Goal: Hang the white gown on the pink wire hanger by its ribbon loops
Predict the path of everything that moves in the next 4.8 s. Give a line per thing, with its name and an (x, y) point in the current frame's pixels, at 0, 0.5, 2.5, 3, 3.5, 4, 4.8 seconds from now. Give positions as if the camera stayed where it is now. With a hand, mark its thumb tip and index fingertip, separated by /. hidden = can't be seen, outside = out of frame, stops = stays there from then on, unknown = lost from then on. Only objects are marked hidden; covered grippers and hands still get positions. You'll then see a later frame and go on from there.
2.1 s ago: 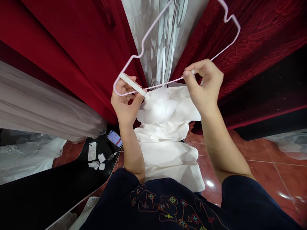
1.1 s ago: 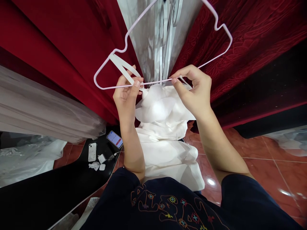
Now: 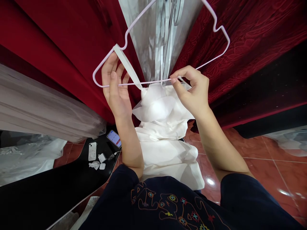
pink wire hanger: (166, 48) (166, 48) (183, 45) (187, 46) (175, 47) (191, 42) (178, 43)
left hand: (115, 72)/(118, 57) (132, 70)/(129, 48) (102, 75)/(116, 83) (107, 83)/(126, 86) (145, 91)/(152, 88) (92, 85)/(100, 75) (114, 82)/(125, 91)
right hand: (175, 81)/(171, 81) (176, 80)/(172, 81) (241, 45)/(225, 44) (171, 88)/(169, 87) (167, 85)/(163, 86) (175, 83)/(173, 85) (209, 58)/(222, 44)

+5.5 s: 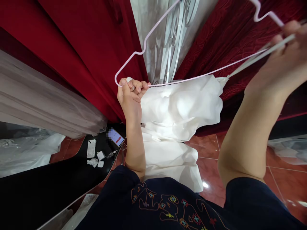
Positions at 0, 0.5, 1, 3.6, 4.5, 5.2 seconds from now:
pink wire hanger: (198, 40) (197, 43) (199, 43) (194, 45) (183, 51) (189, 50)
left hand: (122, 77)/(133, 88) (126, 79)/(135, 88) (120, 86)/(118, 78) (112, 77)/(127, 93) (152, 91)/(169, 94) (69, 95)/(100, 67)

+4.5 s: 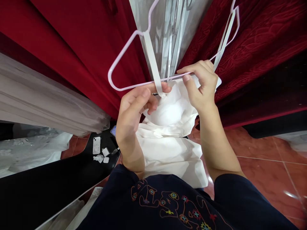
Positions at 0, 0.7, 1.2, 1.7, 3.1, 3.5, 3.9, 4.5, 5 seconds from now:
pink wire hanger: (182, 38) (189, 37) (182, 37) (179, 35) (173, 37) (181, 33) (187, 33) (188, 33) (185, 32)
left hand: (146, 85)/(166, 88) (62, 94)/(91, 64) (117, 79)/(135, 80) (115, 77)/(133, 83) (112, 77)/(130, 83) (115, 77)/(131, 81) (118, 78)/(133, 81) (105, 82)/(103, 74) (140, 63)/(139, 56)
right hand: (188, 77)/(180, 76) (184, 78)/(180, 78) (177, 77)/(174, 78) (234, 50)/(269, 13) unknown

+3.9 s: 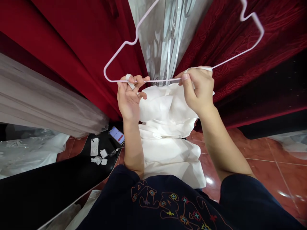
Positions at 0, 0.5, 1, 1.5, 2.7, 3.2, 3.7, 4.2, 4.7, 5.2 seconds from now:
pink wire hanger: (185, 40) (186, 39) (183, 38) (189, 36) (187, 36) (190, 35) (193, 37) (183, 38) (188, 37) (193, 37)
left hand: (119, 80)/(133, 83) (105, 84)/(104, 76) (141, 66)/(140, 60) (113, 58)/(126, 53) (96, 76)/(120, 90) (96, 76)/(121, 90) (100, 79)/(124, 92) (122, 81)/(136, 79) (123, 79)/(138, 78) (118, 80)/(124, 73)
right hand: (184, 77)/(176, 82) (191, 75)/(185, 82) (187, 74)/(182, 83) (189, 75)/(183, 82) unknown

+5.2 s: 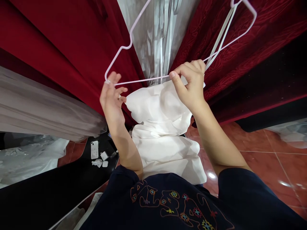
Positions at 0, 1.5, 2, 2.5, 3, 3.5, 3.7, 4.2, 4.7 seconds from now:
pink wire hanger: (181, 35) (174, 39) (178, 36) (181, 35) (179, 36) (182, 34) (183, 34) (174, 39) (176, 36)
left hand: (110, 82)/(116, 75) (114, 78)/(126, 89) (113, 74)/(124, 88) (114, 74)/(126, 87) (119, 79)/(127, 85) (108, 89)/(115, 79) (110, 89)/(108, 78) (136, 74)/(124, 69) (143, 61)/(128, 46)
right hand: (172, 75)/(174, 81) (207, 49)/(213, 49) (264, 22)/outside (238, 38)/(218, 41) (183, 67)/(178, 69) (181, 69)/(178, 71) (182, 69)/(179, 70) (179, 72)/(176, 72) (180, 71)/(174, 73)

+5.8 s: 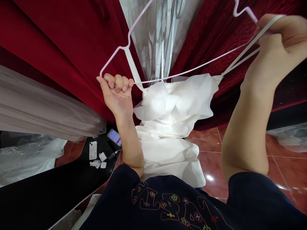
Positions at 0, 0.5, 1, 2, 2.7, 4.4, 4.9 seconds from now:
pink wire hanger: (177, 37) (183, 35) (184, 36) (176, 42) (183, 38) (179, 40) (185, 42)
left hand: (92, 78)/(113, 90) (91, 73)/(111, 90) (94, 75)/(114, 90) (142, 86)/(152, 86) (119, 82)/(126, 77) (112, 77)/(127, 84) (116, 83)/(120, 76)

